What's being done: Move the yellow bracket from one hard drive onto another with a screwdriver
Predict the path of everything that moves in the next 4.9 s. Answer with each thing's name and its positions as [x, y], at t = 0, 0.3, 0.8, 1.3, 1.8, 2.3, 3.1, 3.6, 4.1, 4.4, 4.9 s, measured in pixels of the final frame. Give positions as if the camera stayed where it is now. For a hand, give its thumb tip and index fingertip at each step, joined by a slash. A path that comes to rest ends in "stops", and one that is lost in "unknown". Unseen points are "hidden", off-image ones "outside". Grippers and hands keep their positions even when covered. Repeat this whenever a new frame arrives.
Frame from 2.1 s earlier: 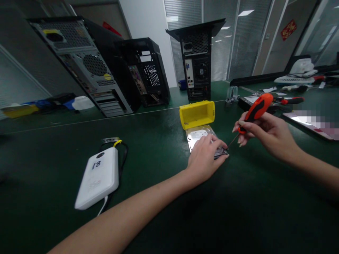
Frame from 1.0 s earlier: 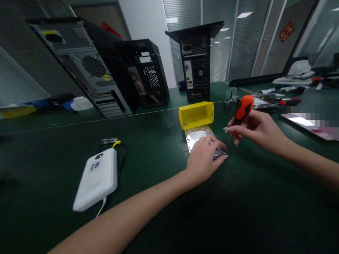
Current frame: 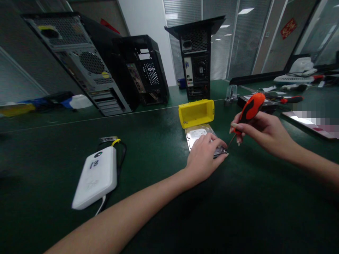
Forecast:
orange and black screwdriver: [245, 118] [245, 118] [243, 117] [242, 116] [237, 117] [239, 119] [246, 120] [238, 117] [244, 119] stops
right hand: [237, 129]/[234, 126] [237, 129]/[233, 125] [233, 131]/[231, 124] [231, 128]/[227, 123] [232, 128]/[227, 126] [228, 135]/[228, 126] [230, 132]/[232, 131] [232, 131]/[224, 128] [232, 135]/[230, 131] [233, 133]/[230, 124] [240, 126]/[228, 114]

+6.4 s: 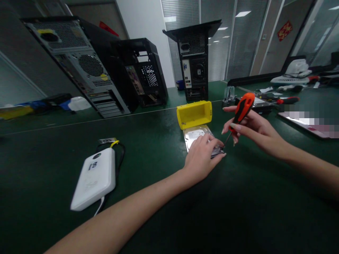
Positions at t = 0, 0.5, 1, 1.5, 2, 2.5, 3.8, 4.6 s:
orange and black screwdriver: [238, 117] [241, 118] [238, 118] [241, 118] [238, 120] [241, 118] [231, 121] [236, 119]
right hand: [235, 127]/[225, 110] [237, 127]/[228, 113] [235, 128]/[226, 114] [236, 128]/[226, 113] [233, 135]/[227, 124] [231, 137]/[247, 86] [241, 114]/[229, 92] [238, 118]/[241, 100]

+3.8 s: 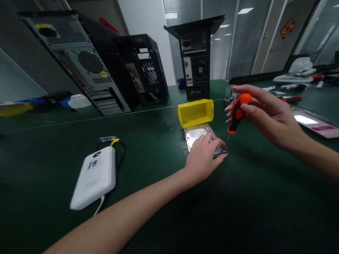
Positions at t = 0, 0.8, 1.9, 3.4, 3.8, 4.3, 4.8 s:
orange and black screwdriver: [236, 119] [241, 117] [246, 118] [243, 121] stops
right hand: [246, 112]/[234, 89] [243, 116]/[247, 97] [247, 109]/[250, 102] [247, 109]/[242, 93] [250, 108]/[245, 98] [252, 111]/[244, 84] [256, 109]/[242, 95]

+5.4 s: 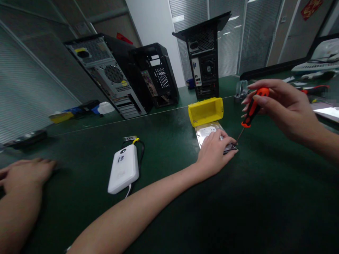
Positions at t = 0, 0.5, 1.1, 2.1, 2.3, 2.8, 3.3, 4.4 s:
orange and black screwdriver: [251, 114] [252, 114] [252, 116] [257, 116] [255, 115] [258, 114] hidden [258, 116]
right hand: [258, 103]/[250, 88] [271, 94]/[254, 93] [260, 104]/[253, 97] [281, 89]/[258, 101] [276, 92]/[258, 98] [269, 95]/[257, 93] unknown

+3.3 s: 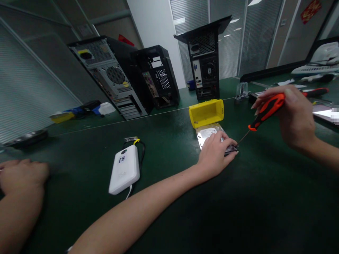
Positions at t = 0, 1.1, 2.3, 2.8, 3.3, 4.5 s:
orange and black screwdriver: hidden [258, 118] [260, 118] [255, 118] [253, 114] [254, 117]

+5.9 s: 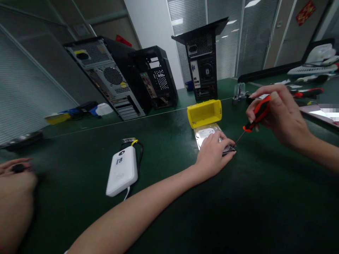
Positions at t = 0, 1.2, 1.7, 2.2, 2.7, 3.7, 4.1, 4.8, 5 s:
right hand: [270, 99]/[253, 98] [276, 96]/[252, 97] [261, 105]/[259, 106] [260, 104]/[259, 105] [273, 99]/[256, 107] [276, 95]/[256, 94] [266, 101]/[252, 102] [271, 100]/[249, 98] [265, 102]/[248, 98]

